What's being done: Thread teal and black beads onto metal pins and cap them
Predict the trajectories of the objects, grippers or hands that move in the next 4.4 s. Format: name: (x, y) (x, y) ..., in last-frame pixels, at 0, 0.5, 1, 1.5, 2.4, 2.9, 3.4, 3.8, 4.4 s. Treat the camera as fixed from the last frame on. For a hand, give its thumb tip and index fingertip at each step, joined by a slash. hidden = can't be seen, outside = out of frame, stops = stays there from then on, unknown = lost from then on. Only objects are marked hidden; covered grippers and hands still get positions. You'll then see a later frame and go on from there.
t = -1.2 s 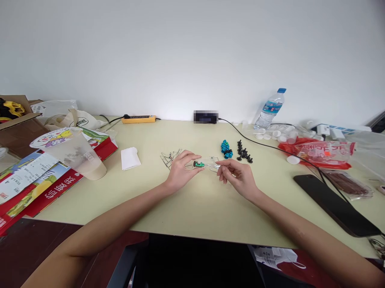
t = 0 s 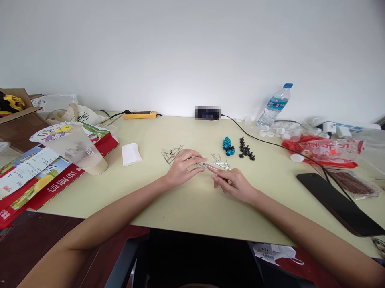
green bead on metal pin: (191, 157) (190, 157) (189, 157) (199, 172) hidden hidden (207, 177) stops
clear tube with white base: (200, 164) (194, 158) (189, 153) (203, 167) (204, 166) (204, 166) (209, 173) stops
white tube cap: hidden hidden (201, 160) (205, 158) (216, 155) (216, 155) (215, 163) (216, 165) (215, 160)
left hand: (205, 169)/(208, 161) (204, 169)/(209, 162) (192, 148)/(190, 140) (213, 174)/(213, 159) (209, 169)/(210, 161) (209, 171)/(210, 161) (212, 173)/(217, 164) (213, 174)/(219, 167) (212, 171)/(218, 167)
right hand: (216, 179)/(206, 168) (212, 183)/(202, 167) (203, 168)/(203, 154) (202, 171)/(198, 168) (218, 160)/(212, 151) (219, 159)/(211, 152) (217, 169)/(208, 157) (220, 168)/(211, 161) (216, 170)/(212, 156)

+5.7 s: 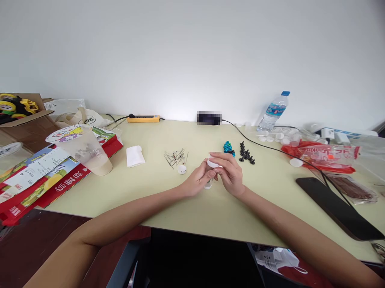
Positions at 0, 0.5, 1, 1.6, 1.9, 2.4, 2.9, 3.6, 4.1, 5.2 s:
green bead on metal pin: (208, 182) (177, 139) (165, 138) (156, 137) stops
clear tube with white base: (209, 177) (175, 133) (156, 133) stops
white tube cap: (213, 163) (169, 114) (154, 121) stops
teal bead: hidden hidden hidden hidden hidden hidden (212, 174) (208, 186) stops
bent metal pin: hidden hidden hidden hidden hidden hidden hidden hidden (183, 147) (210, 174)
left hand: (215, 170)/(218, 170) (175, 125)/(174, 121) (159, 130)/(154, 125) (178, 137)/(176, 133) (187, 152)/(188, 150) (187, 151)/(189, 152) (184, 153)/(187, 154) (184, 157)/(185, 163) (181, 142)/(183, 144) (207, 171)/(207, 175)
right hand: (217, 167)/(210, 160) (225, 152)/(221, 144) (267, 138)/(262, 136) (202, 151)/(201, 144) (204, 153)/(202, 147) (230, 156)/(230, 157) (214, 174)/(215, 176) (217, 165)/(215, 169) (219, 167)/(219, 171) (220, 168)/(214, 168)

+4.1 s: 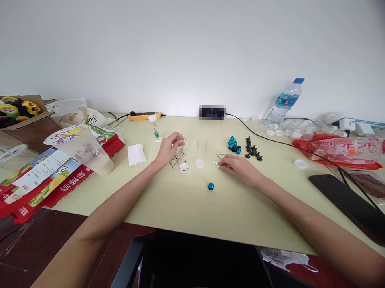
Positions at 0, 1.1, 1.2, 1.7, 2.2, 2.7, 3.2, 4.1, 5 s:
bent metal pin: (185, 145) (213, 173) stops
white cap holding tiny beads: (184, 167) (184, 167) (184, 167) (184, 167) (184, 167) (184, 169) (191, 195) (188, 197) (186, 196)
thin silver rod: hidden hidden hidden hidden hidden (225, 155) (199, 200) (197, 204) (196, 203)
left hand: (182, 140)/(184, 142) (210, 171)/(210, 174) (211, 171)/(211, 175) (213, 175)/(212, 178) (195, 156)/(195, 156) (189, 174)/(186, 171) (195, 203)/(200, 194) (194, 205)/(200, 192) (193, 206)/(199, 192)
right hand: (223, 165)/(223, 169) (224, 166)/(218, 166) (224, 166)/(217, 166) (224, 166)/(217, 165) (222, 163)/(221, 167) (235, 154)/(230, 153) (207, 203)/(202, 202) (205, 206)/(201, 206) (205, 205)/(201, 205)

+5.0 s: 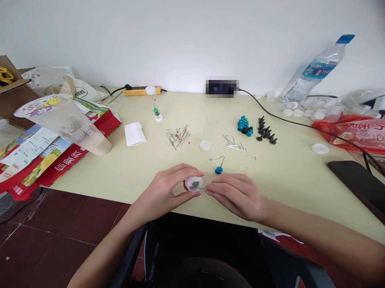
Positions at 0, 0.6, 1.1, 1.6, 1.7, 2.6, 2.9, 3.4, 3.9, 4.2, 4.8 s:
teal bead: (218, 170) (218, 170) (218, 170) (220, 170) (221, 168) (211, 148) (210, 150) (211, 150) (209, 152) (209, 150) (206, 151)
bent metal pin: (223, 158) (223, 158) (223, 158) (224, 158) (224, 157) (214, 131) (212, 135) (214, 134) (215, 135) (214, 138) (207, 137)
white cap holding tiny beads: (194, 183) (190, 176) (181, 159) (184, 159) (184, 159) hidden hidden hidden hidden hidden hidden
thin silver rod: (203, 189) (201, 179) (241, 142) (252, 136) (249, 136) (227, 151) (226, 151) (221, 151) (218, 151) (218, 154) (220, 155)
left hand: (200, 192)/(207, 177) (195, 185)/(197, 170) (186, 166)/(187, 156) (224, 176)/(228, 169) (224, 173)/(228, 170) (215, 148)/(222, 143) (216, 151)/(223, 145) (213, 148)/(222, 146) (213, 149)/(219, 150) (213, 151)/(218, 152) (213, 149)/(215, 154)
right hand: (214, 192)/(209, 191) (211, 182)/(205, 185) (248, 151)/(243, 152) (259, 147)/(252, 147) (256, 147)/(250, 149) (238, 158)/(232, 157) (235, 156)/(229, 155) (232, 157)/(224, 157) (234, 161)/(224, 157) (230, 161)/(222, 164) (224, 161)/(221, 153)

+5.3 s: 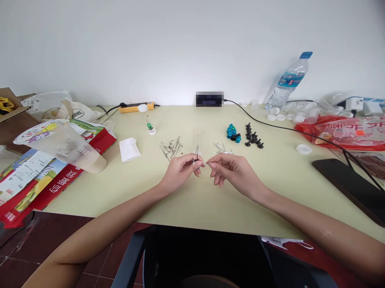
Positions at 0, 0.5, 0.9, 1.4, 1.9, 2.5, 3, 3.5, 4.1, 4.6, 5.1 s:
right hand: (213, 165)/(207, 168) (211, 170)/(206, 163) (214, 167)/(210, 162) (212, 168)/(207, 161) (215, 165)/(210, 164) (213, 163)/(212, 173) (213, 162)/(204, 160) (212, 163)/(209, 172) (211, 161)/(202, 165) (212, 160)/(204, 160) (217, 156)/(210, 158)

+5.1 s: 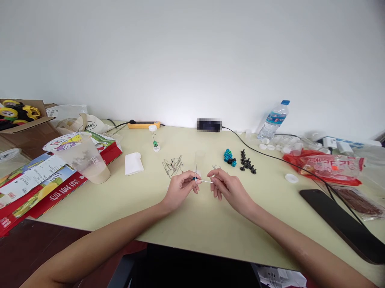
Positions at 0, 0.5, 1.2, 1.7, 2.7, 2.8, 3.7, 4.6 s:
teal bead: (195, 178) (204, 197) (206, 202) (210, 203) (208, 194) (209, 194) (207, 189) (203, 181)
bent metal pin: (196, 170) (207, 188) (199, 199) (200, 199) (197, 189) (198, 190) (196, 185) (192, 179)
thin silver rod: (206, 182) (210, 153) hidden hidden hidden hidden hidden hidden
black bead piece: hidden hidden (253, 172) (251, 178) (212, 192) (212, 192) (211, 188) (211, 183)
left hand: (200, 181)/(201, 181) (212, 200)/(211, 203) (213, 209)/(217, 207) (213, 209)/(216, 205) (211, 197)/(211, 192) (212, 199)/(211, 192) (207, 191)/(207, 186) (202, 184)/(203, 178)
right hand: (215, 178)/(209, 179) (220, 148)/(213, 149) (255, 145)/(254, 147) (253, 175)/(254, 178) (211, 187)/(212, 191) (212, 188)/(209, 188) (211, 185)/(207, 190) (216, 186)/(210, 179)

